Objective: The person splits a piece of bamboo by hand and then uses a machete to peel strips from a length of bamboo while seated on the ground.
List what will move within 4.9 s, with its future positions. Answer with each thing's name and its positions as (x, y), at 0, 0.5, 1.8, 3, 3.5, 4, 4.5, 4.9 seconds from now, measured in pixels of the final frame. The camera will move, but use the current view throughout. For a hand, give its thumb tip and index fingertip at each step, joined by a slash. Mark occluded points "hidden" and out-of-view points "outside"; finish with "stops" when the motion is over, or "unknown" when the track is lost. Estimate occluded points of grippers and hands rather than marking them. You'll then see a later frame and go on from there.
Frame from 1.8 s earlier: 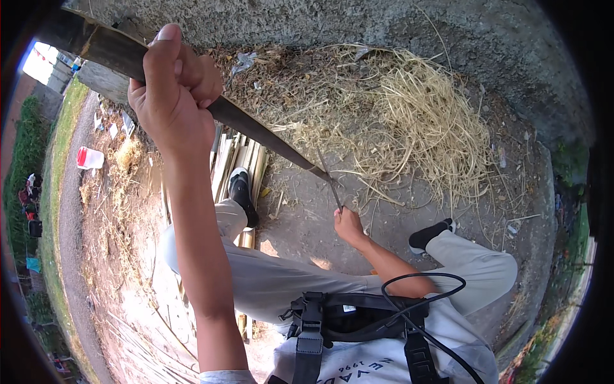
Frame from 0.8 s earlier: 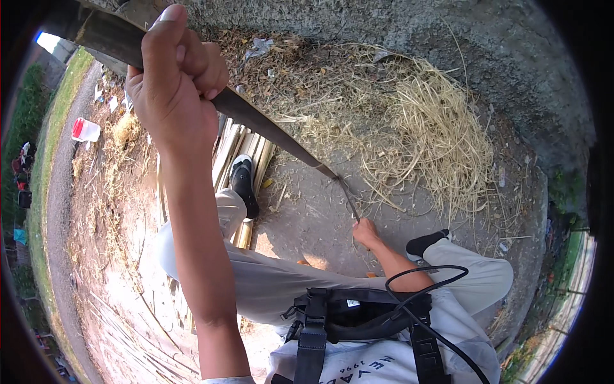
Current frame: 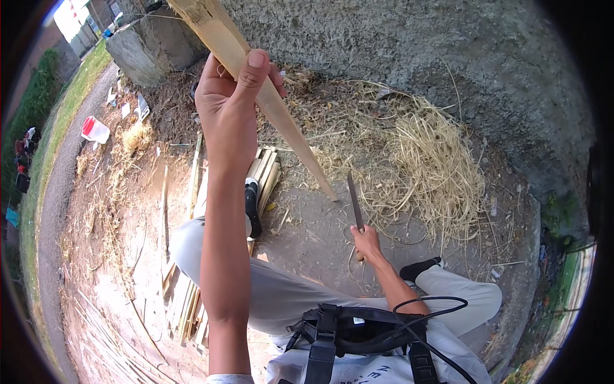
long split bamboo slat: (271, 104) (253, 118) (298, 169) (297, 164) (307, 162) (310, 165) (289, 165) (275, 161)
machete with wooden handle: (356, 208) (325, 193) (310, 194) (324, 196) (311, 185) (310, 189) (317, 202) (312, 196)
left hand: (247, 48)/(256, 51) (231, 60)/(247, 74) (256, 100)/(254, 146) (260, 112)/(259, 133) (263, 96)/(264, 136) (272, 107)/(272, 141) (231, 109)/(246, 138) (228, 103)/(230, 130)
right hand: (352, 224)/(354, 231) (331, 223)/(334, 224) (325, 221)/(324, 226) (327, 220)/(328, 226) (327, 214)/(323, 224) (325, 217)/(323, 229) (326, 223)/(325, 232) (323, 223)/(321, 229)

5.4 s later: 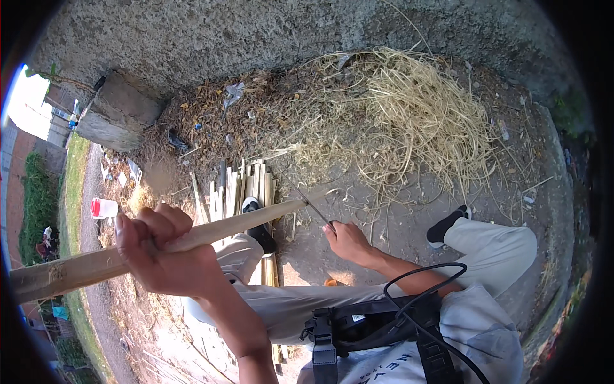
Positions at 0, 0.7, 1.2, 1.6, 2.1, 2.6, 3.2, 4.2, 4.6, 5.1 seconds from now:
long split bamboo slat: (205, 233) (196, 224) (198, 218) (197, 220) (193, 223) (195, 229) (193, 227) (195, 225) (196, 227) (193, 220)
machete with wooden handle: (313, 207) (342, 215) (346, 214) (350, 213) (332, 215) (337, 213) (325, 214) (350, 213) (327, 214) (342, 212)
left hand: (122, 212)/(149, 234) (115, 205)/(139, 219) (113, 201)/(132, 213) (115, 207)/(131, 213) (113, 213)/(128, 215) (113, 222)/(130, 221) (111, 217)/(126, 217) (112, 218)/(128, 217) (110, 220)/(128, 223) (111, 209)/(128, 213)
right hand: (328, 225)/(336, 232) (346, 232)/(353, 239) (352, 225)/(358, 233) (351, 227)/(358, 235) (341, 226)/(348, 231) (343, 224)/(349, 231) (341, 227)/(346, 234) (354, 228)/(359, 235) (335, 223)/(341, 231) (347, 223)/(354, 233)

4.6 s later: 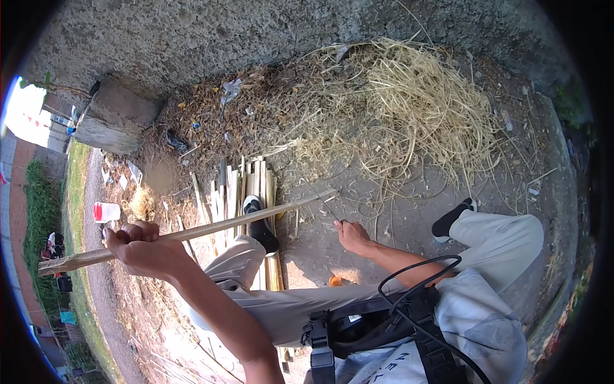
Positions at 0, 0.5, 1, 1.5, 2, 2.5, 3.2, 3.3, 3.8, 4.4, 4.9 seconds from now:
long split bamboo slat: (194, 232) (190, 226) (190, 226) (197, 235) (202, 238) (205, 241) (180, 250) (182, 245) (190, 238) (194, 239) (196, 235)
machete with wooden handle: (330, 211) (345, 209) (355, 201) (348, 216) (361, 212) (362, 213) (364, 207) (380, 186) (370, 185) (346, 214) (343, 213)
left hand: (107, 229)/(125, 232) (107, 219)/(124, 222) (111, 223)/(133, 238) (124, 235)/(145, 244) (141, 267)/(152, 259) (146, 284)/(156, 267) (100, 306)/(114, 295) (88, 296)/(109, 295) (98, 227)/(125, 238) (110, 223)/(129, 245) (108, 223)/(117, 215)
right hand: (338, 220)/(344, 227) (350, 219)/(358, 230) (359, 211)/(359, 227) (364, 217)/(371, 232) (374, 213)/(376, 228) (377, 215)/(379, 230) (380, 208)/(385, 218) (389, 195)/(391, 205) (375, 200)/(382, 200) (360, 229)/(365, 227) (360, 230)/(365, 228)

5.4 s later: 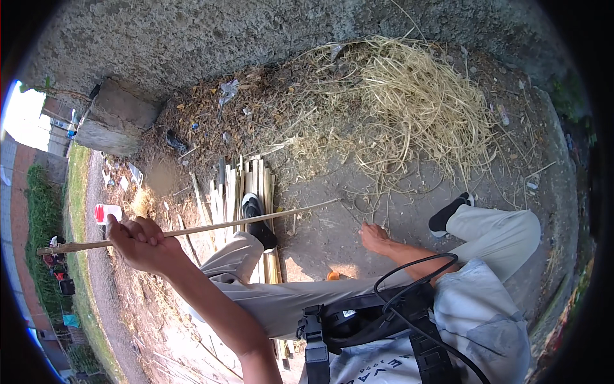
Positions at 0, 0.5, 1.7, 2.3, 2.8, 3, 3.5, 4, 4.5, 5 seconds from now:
long split bamboo slat: (192, 230) (192, 232) (196, 234) (199, 237) (200, 235) (205, 234) stops
machete with wooden handle: (353, 216) (344, 212) (309, 218) (297, 211) (319, 211) (287, 209) (315, 205) (310, 202) stops
left hand: (109, 220)/(118, 219) (107, 218)/(117, 218) (120, 237)/(130, 244) (119, 234)/(131, 244) (126, 233)/(137, 243) (125, 230)/(138, 243) (125, 236)/(142, 243) stops
right hand: (357, 229)/(362, 228) (357, 229)/(361, 227) (327, 232)/(331, 231) (319, 228)/(327, 229) (327, 224)/(334, 230) (317, 228)/(323, 232) (325, 223)/(331, 235) (317, 217)/(318, 232) (320, 221)/(322, 234) (319, 220)/(322, 236)

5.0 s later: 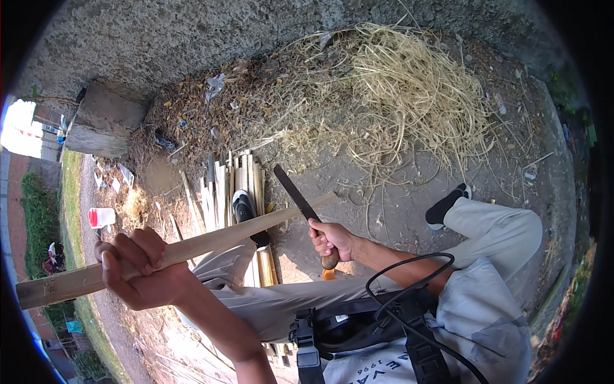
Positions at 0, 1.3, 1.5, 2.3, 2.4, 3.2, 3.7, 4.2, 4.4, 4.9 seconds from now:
machete with wooden handle: (300, 201) (298, 200) (298, 202) (292, 204) (294, 199) (290, 203) (288, 207) (284, 204) (280, 204) (290, 200)
left hand: (104, 254)/(122, 260) (103, 252)/(129, 272) (102, 253)/(128, 272) (101, 251)/(127, 275) (102, 251)/(128, 276) (102, 253)/(125, 273) (100, 254)/(128, 275) (104, 257)/(128, 276) (99, 249)/(125, 270) (100, 245)/(126, 267)
right hand: (312, 217)/(315, 233) (309, 217)/(312, 232) (308, 215)/(310, 231) (305, 217)/(311, 232) (302, 217)/(308, 232) (304, 217)/(312, 231) (297, 219)/(301, 238) (293, 220)/(300, 238) (288, 220)/(296, 239) (295, 214)/(300, 232)

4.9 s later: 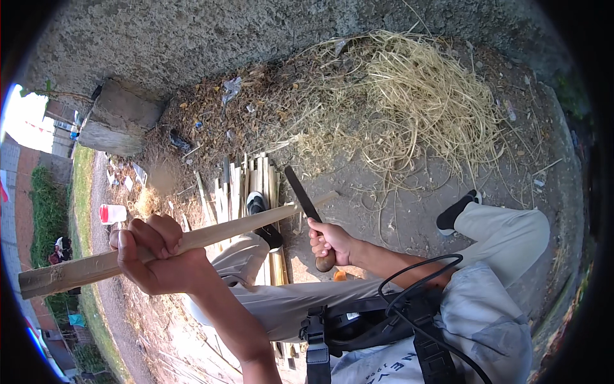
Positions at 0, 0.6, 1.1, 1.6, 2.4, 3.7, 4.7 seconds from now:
machete with wooden handle: (305, 201) (317, 196) (303, 200) (302, 199) (312, 195) (301, 199) (298, 199)
left hand: (117, 231)/(143, 255) (121, 234)/(147, 258) (120, 245)/(137, 260) (125, 242)/(139, 253) (126, 233)/(142, 246) (121, 241)/(135, 249) (136, 255)/(141, 258)
right hand: (310, 215)/(315, 233) (318, 206)/(319, 221) (313, 216)/(321, 231) (312, 213)/(319, 230) (314, 207)/(318, 224) (307, 214)/(314, 232) (306, 219)/(313, 236)

